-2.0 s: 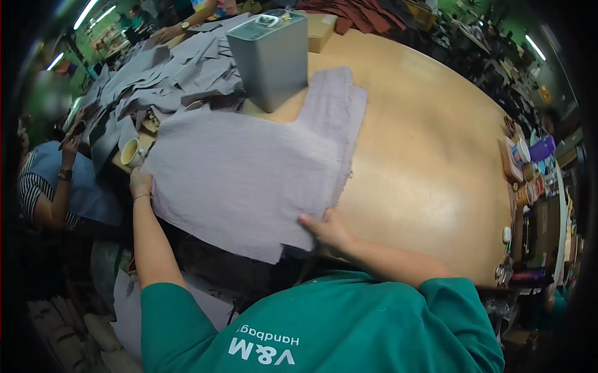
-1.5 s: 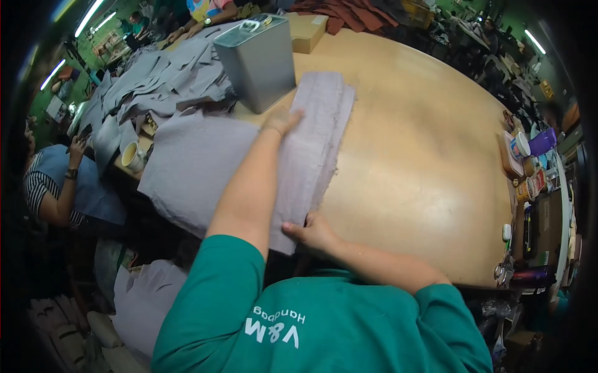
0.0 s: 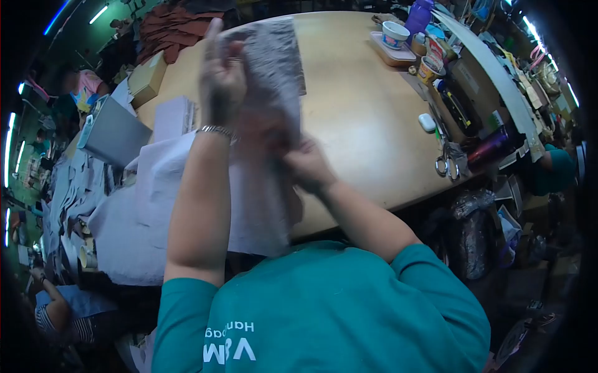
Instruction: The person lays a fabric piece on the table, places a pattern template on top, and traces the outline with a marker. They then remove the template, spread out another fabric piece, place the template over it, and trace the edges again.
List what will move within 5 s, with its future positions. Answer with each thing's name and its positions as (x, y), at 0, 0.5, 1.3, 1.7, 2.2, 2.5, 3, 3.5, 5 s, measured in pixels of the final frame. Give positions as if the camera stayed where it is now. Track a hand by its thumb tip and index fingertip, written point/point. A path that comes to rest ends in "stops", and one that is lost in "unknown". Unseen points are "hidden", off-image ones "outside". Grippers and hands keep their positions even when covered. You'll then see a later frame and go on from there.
lavender U-shaped fabric piece: (262, 159) (316, 180) (319, 152) (277, 14) (302, 140) (300, 142) (308, 149) (306, 148) (290, 101)
stack of lavender fabric pieces: (131, 228) (131, 228) (131, 228) (131, 228) (131, 228) (131, 228) (150, 229) (149, 220) (142, 214)
left hand: (242, 44)/(218, 20) (246, 194)/(218, 181) (192, 111)/(194, 109) (138, 36)/(136, 25) (216, 156)/(200, 145) (230, 170)/(211, 148) (100, 257)/(103, 267) (122, 259)/(127, 261) (278, 163)/(268, 135)
right hand: (276, 154)/(270, 132) (396, 156)/(403, 159) (428, 81)/(419, 81) (412, 4)/(407, 4) (387, 124)/(392, 121) (370, 153)/(384, 127) (392, 153)/(402, 139) (387, 155)/(395, 146) (549, 158)/(536, 153)

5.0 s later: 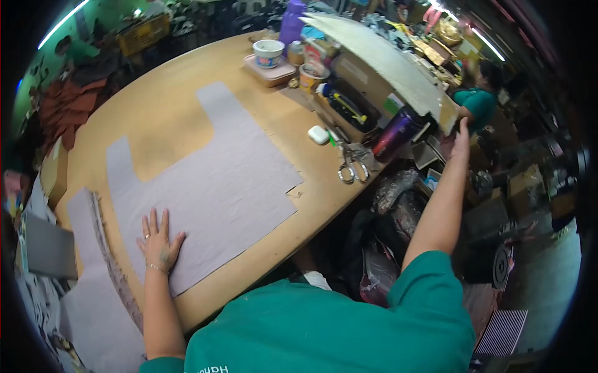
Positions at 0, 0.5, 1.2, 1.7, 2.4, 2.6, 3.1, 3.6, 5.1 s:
taped cardboard pattern template: (388, 61) (393, 48) (209, 213) (208, 213) (210, 209) (213, 210) (208, 209) (210, 214) (207, 209)
right hand: (466, 118)/(449, 118) (465, 98)/(457, 92) (335, 142)/(332, 124) (264, 149)/(263, 140) (266, 147)/(267, 140) (264, 148)/(265, 141) (264, 150)/(270, 134) (259, 150)/(268, 133) (269, 151)/(273, 139)

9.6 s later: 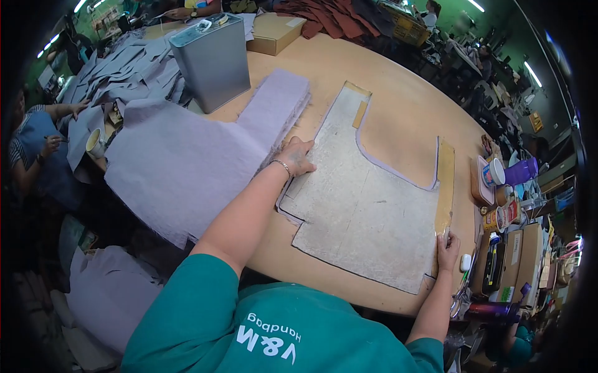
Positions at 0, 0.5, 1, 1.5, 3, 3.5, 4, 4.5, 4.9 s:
green marker pen: (464, 278) (464, 278) (464, 278) (464, 278) (447, 248) (360, 214) (451, 262) (447, 264) (447, 265)
right hand: (439, 238)/(449, 233) (438, 239)/(448, 234) (437, 238)/(448, 233) (437, 237)/(448, 232) (437, 246)/(438, 245) (349, 214)/(348, 210) (444, 261)/(450, 260) (439, 259)/(444, 259) (439, 261)/(443, 259)

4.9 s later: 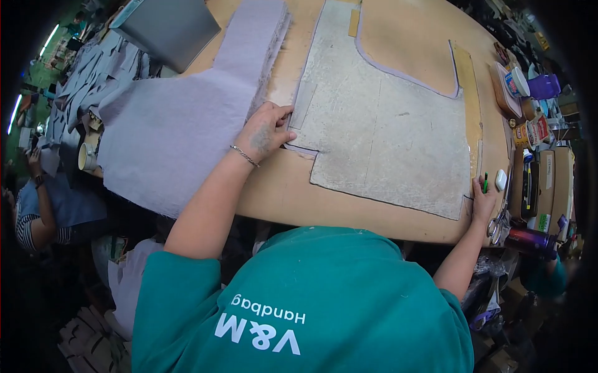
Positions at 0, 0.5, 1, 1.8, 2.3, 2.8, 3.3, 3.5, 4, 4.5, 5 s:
taped cardboard pattern template: (392, 135) (392, 136) (393, 134) (395, 139) (391, 135) (391, 135) (391, 135) (391, 135) (391, 135) (391, 135) (405, 146)
green marker pen: (485, 185) (487, 183) (485, 183) (483, 183) (429, 146) (301, 134) (322, 139) (330, 140) (459, 156) (489, 198) (492, 186)
left hand: (292, 136)/(292, 109) (291, 138)/(291, 110) (290, 139)/(293, 112) (289, 139)/(294, 111) (289, 131)/(307, 94) (285, 135)/(305, 96) (282, 135)/(304, 96) (284, 137)/(306, 98) (290, 134)/(310, 98) (451, 219)/(462, 200) (370, 95)/(366, 74)
right hand: (476, 180)/(480, 178) (478, 179)/(482, 176) (474, 180)/(484, 177) (474, 182)/(482, 181) (431, 140)/(414, 141) (288, 138)/(295, 136) (310, 142)/(316, 141) (314, 146)/(318, 146) (453, 149)/(450, 151) (485, 191)/(484, 194) (486, 181)/(485, 178)

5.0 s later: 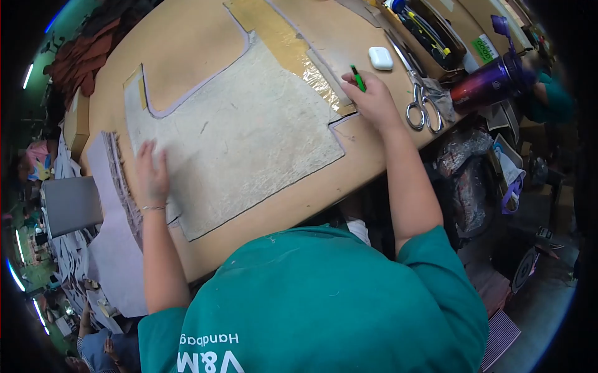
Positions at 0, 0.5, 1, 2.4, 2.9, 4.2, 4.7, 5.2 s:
taped cardboard pattern template: (234, 145) (234, 147) (229, 146) (221, 137) (221, 138) (224, 142) stops
green marker pen: (359, 80) (345, 74) (370, 82) (353, 92) (355, 90) (355, 104) (357, 99) (358, 108)
left hand: (164, 153)/(152, 140) (160, 175)/(145, 164) (188, 165)/(177, 144) (294, 171)/(291, 143) (292, 170)/(290, 143) (300, 167)/(297, 135) unknown
right hand: (344, 84)/(346, 80) (329, 86)/(339, 76) (367, 63)/(354, 70) (338, 101)/(349, 94) (339, 100)/(348, 89) (349, 97)/(349, 103) (344, 100)/(351, 104) (353, 102)/(355, 103)

